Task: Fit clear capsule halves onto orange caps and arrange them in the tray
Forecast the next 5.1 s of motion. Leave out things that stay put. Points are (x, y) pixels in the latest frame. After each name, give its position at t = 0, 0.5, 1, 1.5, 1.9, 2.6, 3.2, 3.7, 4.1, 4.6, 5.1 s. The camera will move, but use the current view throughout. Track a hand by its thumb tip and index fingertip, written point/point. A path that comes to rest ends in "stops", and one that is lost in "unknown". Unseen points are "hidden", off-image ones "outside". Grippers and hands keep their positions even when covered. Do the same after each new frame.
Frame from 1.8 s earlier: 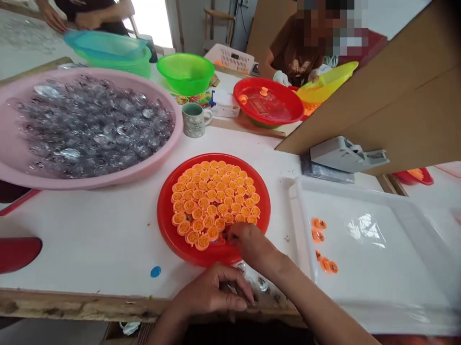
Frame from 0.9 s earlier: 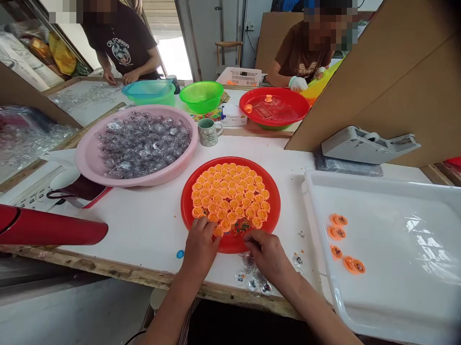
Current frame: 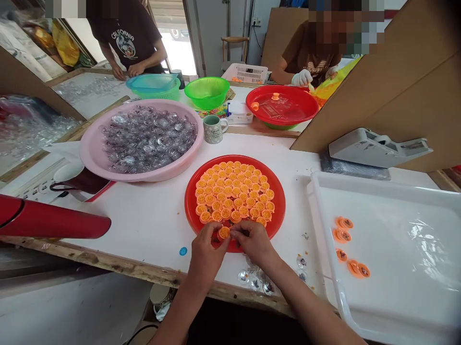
orange plastic cap: (224, 232) (219, 233) (234, 232) (244, 235) (246, 235) (256, 245) (259, 245) (257, 244) (257, 238) (336, 203) hidden
clear capsule half: hidden hidden hidden (269, 247) (270, 246) (258, 246) (260, 249) (257, 250) (257, 244) (337, 205) hidden
left hand: (226, 234)/(222, 227) (232, 234)/(226, 227) (230, 222)/(234, 222) (244, 229)/(246, 225) (250, 236)/(247, 228) (257, 243)/(258, 237) (261, 253)/(266, 235) (258, 251)/(262, 236) (252, 243)/(253, 232) (228, 218)/(229, 215) (232, 228)/(234, 227)
right hand: (234, 230)/(230, 235) (264, 232)/(258, 235) (275, 255)/(261, 252) (270, 247)/(268, 241) (270, 246)/(271, 238) (262, 246)/(264, 242) (263, 247)/(265, 247) (261, 249)/(266, 251) (262, 245)/(259, 236) (337, 207)/(336, 205) (322, 232)/(314, 228)

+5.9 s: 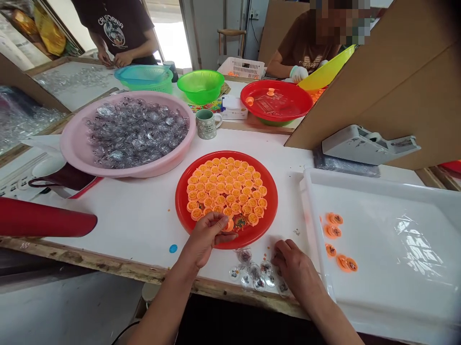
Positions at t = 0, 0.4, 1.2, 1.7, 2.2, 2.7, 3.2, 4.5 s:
orange plastic cap: (228, 225) (232, 227) (240, 235) (240, 233) (248, 232) (247, 236) (249, 239) (322, 204)
clear capsule half: hidden (268, 255) (262, 239) (258, 238) (250, 236) (248, 240) (249, 244) (322, 203)
left hand: (231, 215)/(227, 219) (231, 218)/(235, 216) (239, 226)/(244, 222) (240, 225)/(243, 221) (253, 238)/(253, 223) (249, 243)/(248, 225) (251, 245)/(255, 229) (299, 248)/(306, 256)
right hand: (282, 256)/(274, 254) (274, 263)/(269, 260) (258, 243)/(261, 241) (259, 238)/(259, 235) (253, 238)/(251, 236) (254, 240)/(255, 247) (260, 245)/(255, 234) (329, 199)/(328, 193)

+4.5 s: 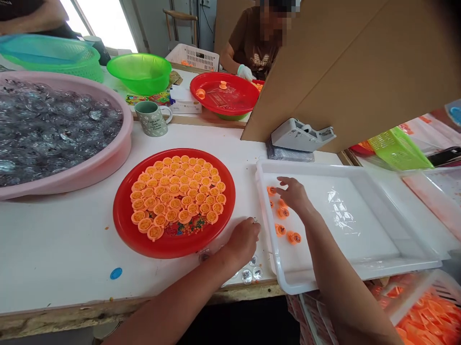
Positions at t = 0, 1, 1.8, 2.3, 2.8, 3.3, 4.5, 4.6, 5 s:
orange plastic cap: (155, 232) (155, 232) (155, 232) (155, 232) (158, 238) (190, 236) (200, 234) stops
clear capsule half: hidden hidden hidden hidden (215, 262) (219, 256) (204, 237) (203, 238) (200, 238)
left hand: (254, 238)/(260, 243) (203, 239)/(208, 249) (200, 257)/(211, 259) (180, 243)/(185, 244) (158, 238)/(155, 239) (199, 235)/(197, 227) (201, 235)/(205, 230) (204, 237)/(204, 231) (197, 244)/(196, 236)
right hand: (277, 188)/(276, 182) (257, 270)/(243, 269) (220, 258)/(209, 259) (219, 271)/(210, 278) (216, 263)/(218, 263) (216, 258)/(218, 256) (204, 236)/(208, 232) (206, 238)/(207, 235) (207, 240)/(209, 237)

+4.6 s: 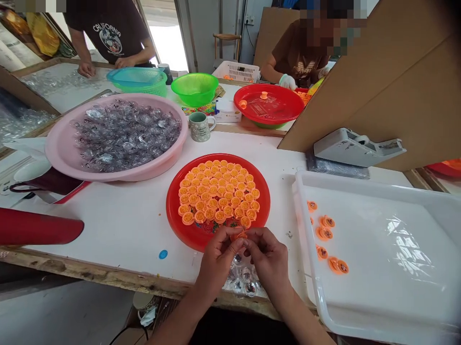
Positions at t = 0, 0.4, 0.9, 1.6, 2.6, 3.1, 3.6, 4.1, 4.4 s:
orange plastic cap: (241, 235) (240, 233) (240, 234) (239, 233) (243, 236) (334, 187) (321, 192) (308, 196) (308, 196)
orange plastic cap: (220, 217) (220, 217) (220, 217) (220, 217) (220, 217) (220, 217) (224, 224) (223, 231) (226, 234)
clear capsule half: (242, 239) (240, 238) (240, 238) (240, 239) (244, 241) (334, 187) hidden hidden hidden
left hand: (244, 238)/(243, 232) (238, 243)/(237, 236) (246, 244)/(249, 227) (242, 240)/(243, 224) (244, 241)/(246, 236) (221, 213)/(217, 207) (223, 222)/(223, 218) (230, 233)/(229, 221) (235, 236)/(229, 227)
right hand: (244, 240)/(245, 237) (246, 241)/(248, 239) (251, 239)/(244, 240) (246, 238)/(246, 242) (247, 242)/(245, 237) (332, 186)/(336, 187) (311, 194)/(311, 190) (272, 260)/(260, 251) (260, 256)/(251, 249)

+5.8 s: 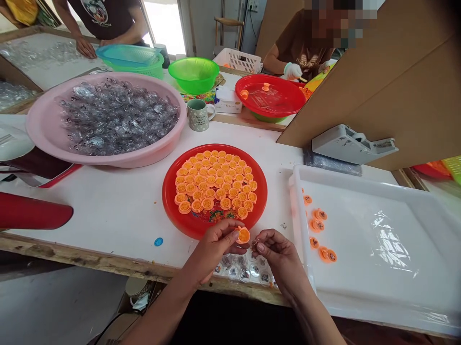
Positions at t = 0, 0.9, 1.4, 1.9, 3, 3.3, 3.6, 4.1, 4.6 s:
orange plastic cap: (243, 235) (251, 240) (251, 239) (273, 222) (302, 179) hidden hidden hidden hidden
orange plastic cap: (225, 204) (225, 204) (225, 204) (225, 204) (227, 217) (223, 220) (222, 221) (226, 222) (226, 222)
clear capsule half: (256, 245) (251, 245) (250, 245) (273, 226) hidden hidden hidden hidden hidden
clear capsule half: hidden hidden hidden hidden hidden (264, 242) (258, 245) (242, 232) (246, 231)
left hand: (243, 229)/(245, 227) (254, 247)/(258, 230) (254, 246)/(255, 239) (243, 221)/(245, 211) (226, 219)/(228, 213) (222, 223)/(224, 217) (220, 223)/(225, 216) (231, 224)/(234, 210) (228, 217)/(230, 214)
right hand: (257, 244)/(258, 241) (256, 247)/(259, 248) (258, 246)/(258, 235) (278, 224)/(279, 222) (284, 247)/(265, 236) (272, 251)/(262, 245) (261, 251)/(259, 251) (239, 234)/(241, 226) (243, 233)/(244, 227)

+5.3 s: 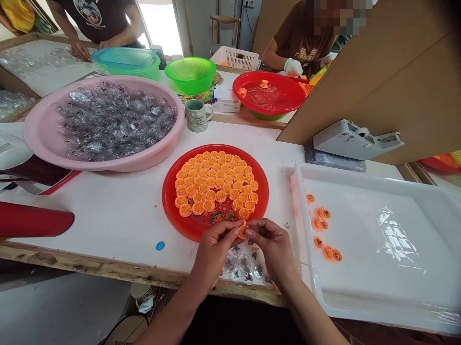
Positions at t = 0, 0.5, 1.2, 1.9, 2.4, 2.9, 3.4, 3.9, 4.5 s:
orange plastic cap: (243, 231) (243, 229) (243, 235) (245, 233) (315, 180) (307, 181) stops
orange plastic cap: (243, 214) (243, 214) (243, 214) (243, 214) (246, 212) (242, 218) (225, 229) (226, 227) (219, 220)
clear capsule half: (245, 233) (244, 234) (242, 240) (245, 237) (316, 179) (308, 180) stops
left hand: (240, 226)/(243, 223) (244, 239)/(246, 232) (241, 239)/(241, 228) (247, 238)/(248, 234) (239, 210)/(250, 210) (237, 220)/(243, 218) (226, 233)/(225, 220) (228, 232)/(229, 227) (226, 223)/(227, 209)
right hand: (245, 230)/(248, 225) (248, 235)/(252, 234) (251, 242)/(247, 236) (245, 239)/(245, 238) (315, 177)/(319, 181) (299, 202)/(291, 198) (248, 233)/(231, 221) (247, 239)/(228, 227) (258, 232)/(247, 227)

